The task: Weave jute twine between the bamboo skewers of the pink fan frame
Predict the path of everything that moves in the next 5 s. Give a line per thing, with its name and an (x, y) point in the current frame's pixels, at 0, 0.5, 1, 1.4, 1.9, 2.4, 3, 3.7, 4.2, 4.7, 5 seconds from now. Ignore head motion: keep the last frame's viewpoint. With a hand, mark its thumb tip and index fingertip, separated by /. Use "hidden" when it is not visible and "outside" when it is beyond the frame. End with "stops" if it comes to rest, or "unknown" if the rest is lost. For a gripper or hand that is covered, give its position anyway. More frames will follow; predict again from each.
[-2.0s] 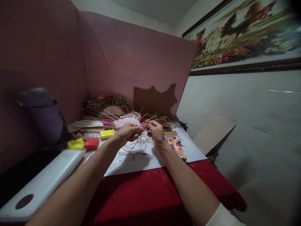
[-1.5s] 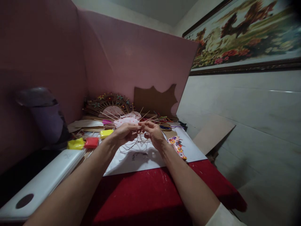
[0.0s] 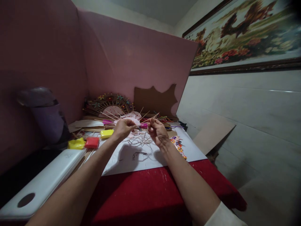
jute twine: (141, 138) (144, 131) (140, 131) (139, 134) (142, 136) (144, 139) (142, 139) (143, 141) (143, 140) stops
left hand: (138, 126)/(136, 128) (134, 132)/(135, 131) (121, 114)/(124, 109) (142, 122)/(139, 122) (144, 126)/(144, 124) (144, 128)/(144, 134) (139, 130)/(142, 130) (141, 131)/(142, 133) (141, 129)/(143, 131) (139, 130)/(139, 133) (136, 128)/(136, 130)
right hand: (150, 118)/(149, 121) (167, 89)/(169, 92) (149, 97)/(152, 102) (142, 112)/(143, 117) (144, 120)/(145, 125) (143, 122)/(144, 127) (142, 124)/(145, 131) (144, 122)/(147, 129) (144, 125)/(147, 129) (144, 122)/(144, 127) (143, 122)/(144, 127)

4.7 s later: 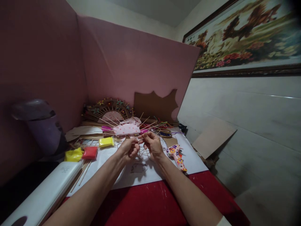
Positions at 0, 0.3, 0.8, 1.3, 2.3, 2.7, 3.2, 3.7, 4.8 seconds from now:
left hand: (139, 141)/(139, 144) (136, 138)/(136, 140) (146, 143)/(146, 143) (140, 144)/(142, 142) (140, 139)/(141, 141) (139, 140)/(138, 145) (150, 145)/(145, 139) (143, 142)/(143, 143) (141, 141)/(140, 143)

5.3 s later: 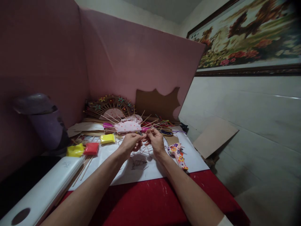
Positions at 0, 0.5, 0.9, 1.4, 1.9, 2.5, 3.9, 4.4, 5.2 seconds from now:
right hand: (148, 129)/(147, 133) (147, 129)/(147, 134) (146, 130)/(146, 135) (148, 129)/(148, 133) (149, 128)/(149, 132) (145, 130)/(142, 134) (143, 134)/(142, 136) (141, 134)/(142, 137) (143, 132)/(144, 136)

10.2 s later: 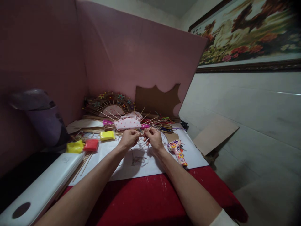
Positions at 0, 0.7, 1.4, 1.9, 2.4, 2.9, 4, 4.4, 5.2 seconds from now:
left hand: (144, 132)/(139, 137) (144, 136)/(142, 137) (142, 133)/(138, 137) (140, 132)/(134, 129) (143, 132)/(138, 130) (143, 134)/(142, 133) (145, 135)/(143, 139) (145, 136)/(145, 139) (145, 132)/(143, 137)

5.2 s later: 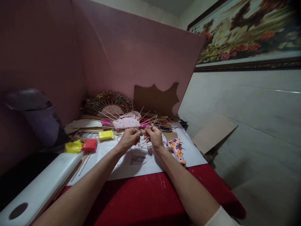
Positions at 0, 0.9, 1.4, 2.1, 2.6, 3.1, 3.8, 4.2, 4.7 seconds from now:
left hand: (144, 132)/(142, 136) (143, 127)/(140, 137) (140, 128)/(137, 139) (140, 131)/(137, 139) (143, 135)/(142, 136) (145, 135)/(142, 136) (141, 130)/(136, 132) (143, 132)/(140, 138) (144, 131)/(139, 135)
right hand: (146, 125)/(146, 130) (142, 128)/(142, 132) (143, 127)/(142, 131) (141, 129)/(141, 132) (143, 127)/(143, 131) (143, 127)/(143, 132) (144, 127)/(143, 131) stops

